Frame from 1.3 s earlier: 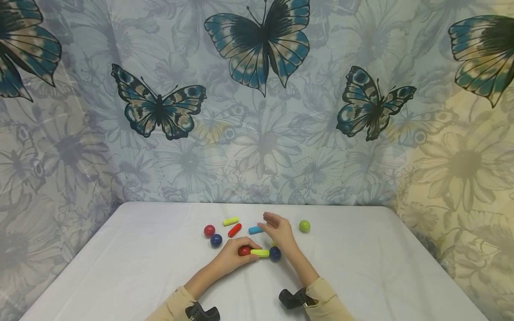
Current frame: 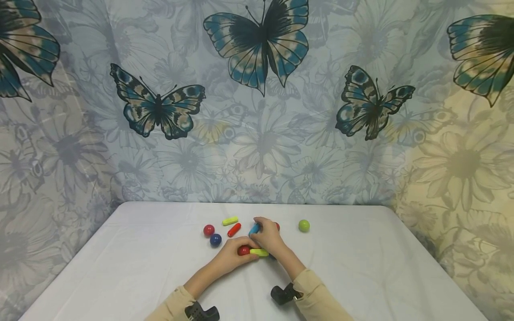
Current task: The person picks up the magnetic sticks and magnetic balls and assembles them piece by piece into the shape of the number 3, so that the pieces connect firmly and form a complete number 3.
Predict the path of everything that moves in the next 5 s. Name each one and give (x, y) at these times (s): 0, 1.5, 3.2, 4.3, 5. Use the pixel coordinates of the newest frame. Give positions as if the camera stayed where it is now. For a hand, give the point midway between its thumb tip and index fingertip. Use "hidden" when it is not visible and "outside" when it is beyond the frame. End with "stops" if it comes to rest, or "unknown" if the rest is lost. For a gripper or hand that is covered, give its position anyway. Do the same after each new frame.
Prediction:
light blue magnetic stick: (255, 229) (273, 212) (278, 215) (276, 217) (273, 216)
right hand: (259, 229) (279, 211) (285, 213) (284, 214) (282, 210)

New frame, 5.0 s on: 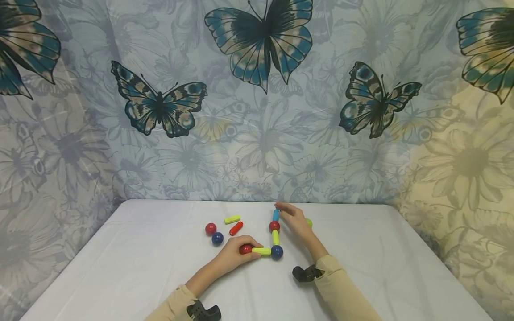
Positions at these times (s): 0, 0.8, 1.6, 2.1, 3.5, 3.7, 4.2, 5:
green magnetic ball: (309, 223) (309, 223) (305, 224) (304, 223) (301, 221) (299, 221) (291, 214) (287, 209)
left hand: (269, 253) (269, 253) (269, 253) (272, 246) (283, 246) stops
right hand: (285, 208) (305, 207) (310, 220) (309, 222) (306, 221) (304, 220) (298, 212) (294, 208)

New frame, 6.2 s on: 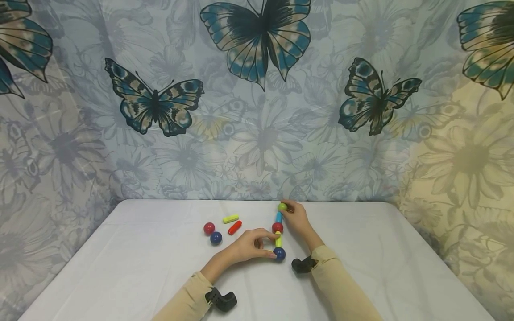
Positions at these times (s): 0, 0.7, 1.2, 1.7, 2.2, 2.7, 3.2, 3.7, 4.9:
left hand: (284, 248) (286, 247) (284, 231) (287, 234) (286, 234) (285, 234) (285, 233) (267, 214) (238, 218)
right hand: (289, 206) (289, 207) (289, 206) (290, 206) (288, 206) (288, 207) (288, 208) (288, 213) (284, 216)

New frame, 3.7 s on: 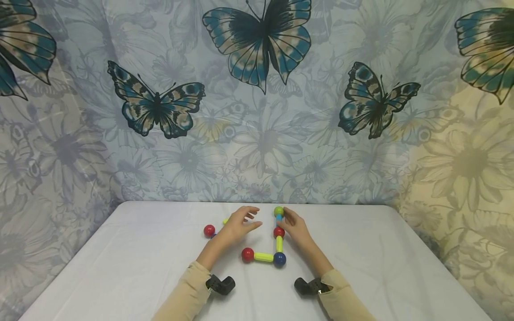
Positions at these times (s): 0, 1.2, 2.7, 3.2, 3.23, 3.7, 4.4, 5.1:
yellow magnetic stick: (225, 222) (232, 220) (242, 214) (256, 212) (256, 212) (259, 211) (263, 212) (263, 211)
left hand: (267, 217) (238, 220) (248, 216) (262, 214) (262, 213) (266, 212) stops

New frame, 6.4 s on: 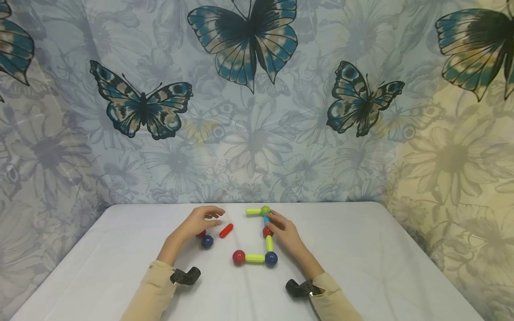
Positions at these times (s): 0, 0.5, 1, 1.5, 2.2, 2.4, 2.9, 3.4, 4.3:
red magnetic ball: (202, 235) (202, 235) (200, 231) (200, 231) (207, 223) (209, 219) (221, 214) (230, 211) (240, 211)
left hand: (229, 219) (216, 222) (210, 229) (208, 231) (214, 223) (217, 218) (228, 213) (238, 210) (249, 210)

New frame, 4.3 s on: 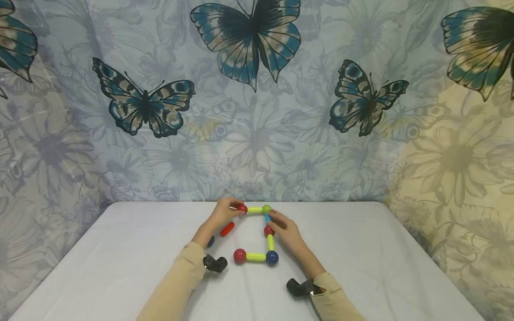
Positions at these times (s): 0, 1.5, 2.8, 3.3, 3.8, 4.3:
red magnetic stick: (227, 229) (227, 229) (230, 228) (235, 225) (243, 225) (250, 228)
left hand: (250, 209) (242, 216) (238, 229) (243, 226) (252, 227) (258, 229)

